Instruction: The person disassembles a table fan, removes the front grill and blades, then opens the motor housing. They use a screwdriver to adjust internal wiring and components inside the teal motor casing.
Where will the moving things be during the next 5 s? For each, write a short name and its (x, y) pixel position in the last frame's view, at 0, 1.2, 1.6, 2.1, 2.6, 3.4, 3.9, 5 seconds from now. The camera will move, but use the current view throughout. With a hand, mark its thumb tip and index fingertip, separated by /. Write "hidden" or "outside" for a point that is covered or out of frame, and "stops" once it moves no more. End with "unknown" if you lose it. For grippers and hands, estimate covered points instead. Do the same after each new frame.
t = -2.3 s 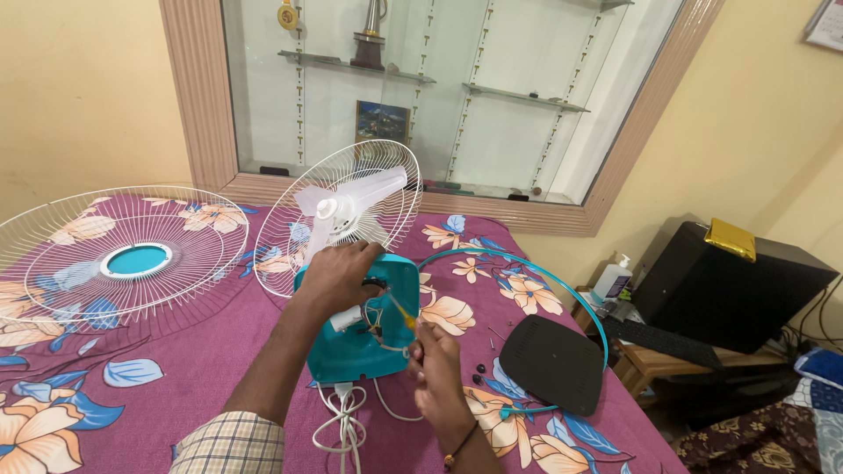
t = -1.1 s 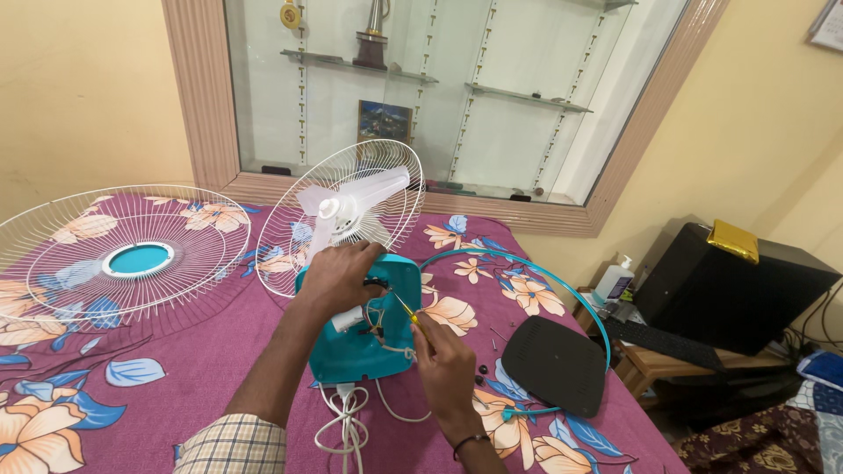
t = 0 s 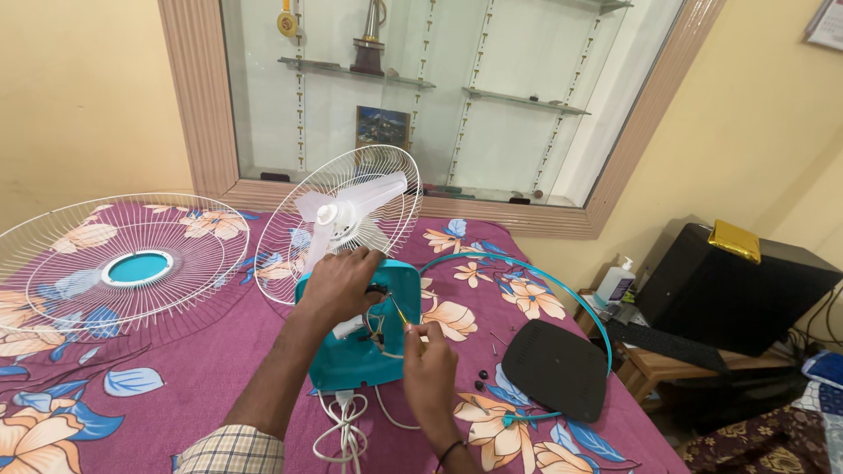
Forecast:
right hand: (410, 326)/(411, 336) (410, 337)/(416, 324) (415, 329)/(419, 318) (400, 327)/(411, 330) (419, 328)/(416, 339) (416, 339)/(412, 314) (414, 337)/(412, 315) (414, 329)/(405, 326)

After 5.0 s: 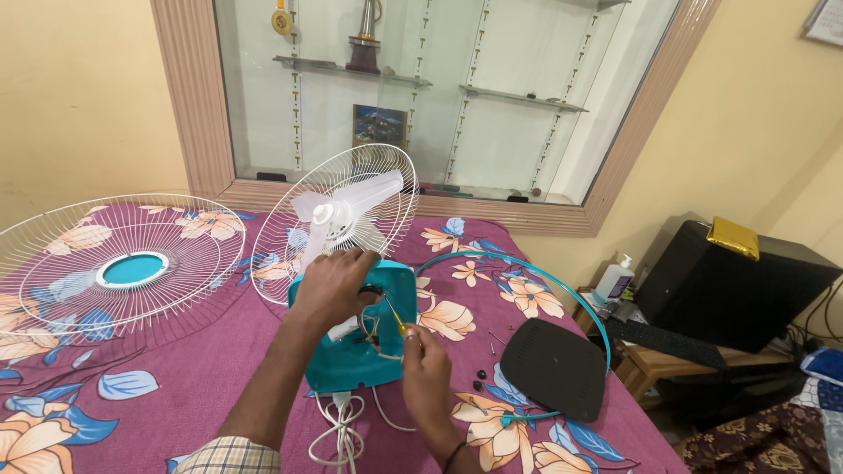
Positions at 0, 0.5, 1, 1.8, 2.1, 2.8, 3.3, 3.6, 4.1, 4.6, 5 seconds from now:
yellow-handled screwdriver: (403, 327) (418, 318) (411, 324) (407, 320) (409, 325) (409, 326) (407, 326) (407, 322) (406, 321) (410, 331) (415, 323)
right hand: (412, 331)/(403, 327) (429, 325)/(423, 321) (412, 336)/(414, 318) (409, 326)/(413, 323) (415, 326)/(409, 332) (411, 337)/(413, 317) (409, 337)/(411, 317) (408, 332)/(413, 315) (413, 323)/(411, 325) (423, 332)/(412, 335) (420, 338)/(420, 317)

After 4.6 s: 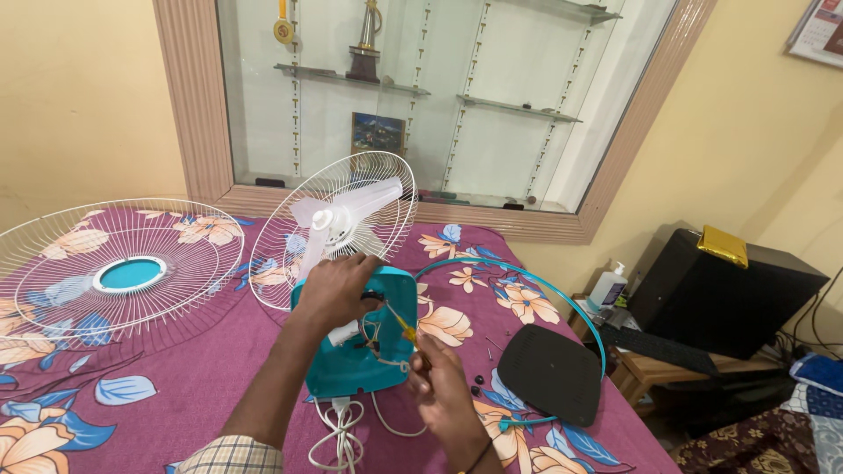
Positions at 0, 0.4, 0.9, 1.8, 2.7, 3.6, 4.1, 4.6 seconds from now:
yellow-handled screwdriver: (410, 334) (416, 326) (409, 327) (398, 327) (405, 337) (403, 323) (404, 323) (400, 316)
right hand: (422, 335)/(412, 339) (420, 341)/(421, 320) (412, 343)/(412, 320) (402, 331)/(398, 336) (416, 341)/(395, 342) (406, 341)/(407, 319) stops

